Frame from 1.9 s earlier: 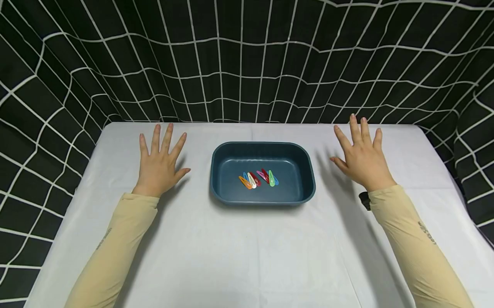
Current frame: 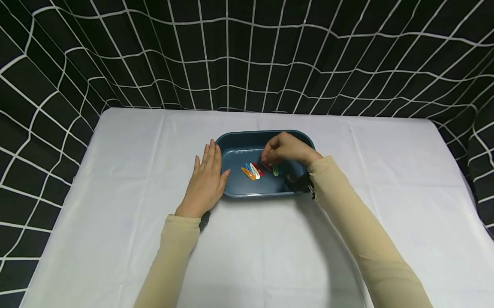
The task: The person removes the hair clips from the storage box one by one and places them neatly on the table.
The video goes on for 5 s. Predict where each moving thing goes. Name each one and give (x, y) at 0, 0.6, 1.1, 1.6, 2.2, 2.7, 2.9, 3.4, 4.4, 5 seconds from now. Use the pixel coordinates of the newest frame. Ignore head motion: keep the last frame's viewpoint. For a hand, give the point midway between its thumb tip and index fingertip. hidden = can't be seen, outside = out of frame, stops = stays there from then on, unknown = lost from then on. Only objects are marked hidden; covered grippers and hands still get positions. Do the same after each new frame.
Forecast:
red hair clip: (259, 171) (260, 172) (260, 173) (264, 166) (269, 157) (290, 151) (295, 149) (313, 145) (326, 158) (321, 163)
right hand: (273, 159) (269, 165) (267, 168) (266, 170) (280, 159) (299, 152) (304, 151) (320, 147) (329, 159) (323, 163)

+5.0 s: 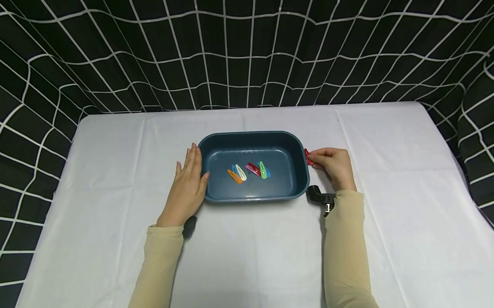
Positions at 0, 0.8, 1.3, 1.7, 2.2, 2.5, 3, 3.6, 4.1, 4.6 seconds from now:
right hand: (312, 156) (315, 156) (316, 156) (317, 155) (326, 147) (322, 146) (314, 146) (297, 149) (276, 149) (270, 152)

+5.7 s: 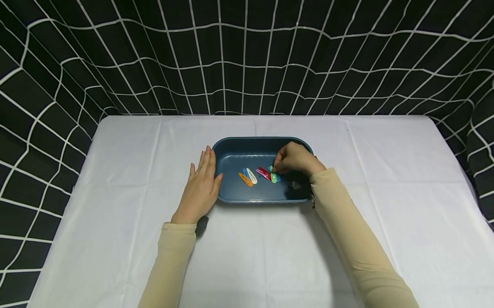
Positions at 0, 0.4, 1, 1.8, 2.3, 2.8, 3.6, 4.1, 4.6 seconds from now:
green hair clip: (272, 175) (273, 174) (274, 175) (272, 168) (276, 159) (284, 157) (295, 155) (301, 153) (311, 153)
right hand: (283, 168) (282, 171) (281, 173) (281, 165) (286, 159) (293, 156) (304, 155) (310, 153) (318, 153)

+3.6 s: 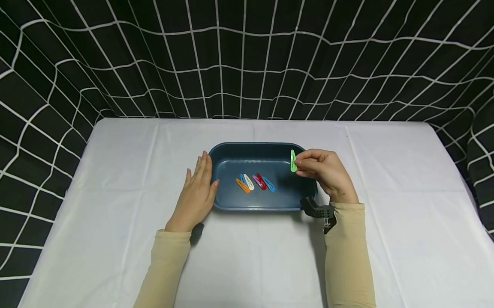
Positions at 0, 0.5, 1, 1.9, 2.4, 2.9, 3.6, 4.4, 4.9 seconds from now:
green hair clip: (293, 161) (299, 159) (310, 159) (318, 163) (326, 168) (324, 170) stops
right hand: (302, 160) (308, 159) (317, 159) (325, 163) (330, 167) (329, 168) (329, 168) (330, 167) (335, 159)

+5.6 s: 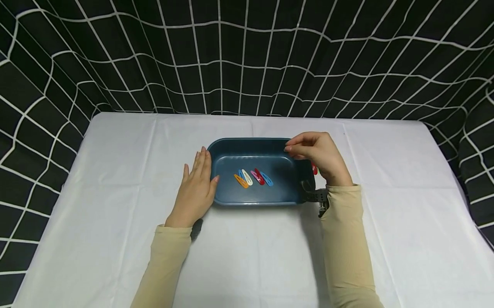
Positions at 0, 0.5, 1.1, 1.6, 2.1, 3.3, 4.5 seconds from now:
blue hair clip: (266, 179) (266, 179) (266, 179) (267, 179) (269, 179) (269, 162) (294, 156)
right hand: (293, 147) (275, 161) (277, 171) (277, 176) (279, 176) (279, 162) (301, 158)

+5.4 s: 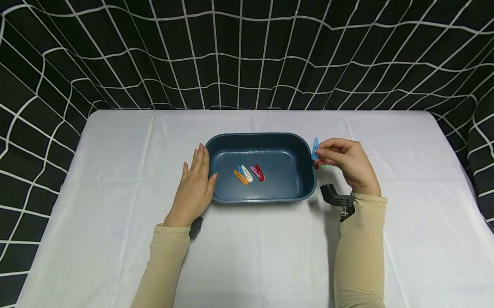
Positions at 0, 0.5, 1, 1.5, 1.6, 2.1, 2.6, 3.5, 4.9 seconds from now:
blue hair clip: (315, 149) (324, 150) (331, 153) (331, 158) (330, 159) stops
right hand: (321, 151) (330, 151) (336, 153) (336, 158) stops

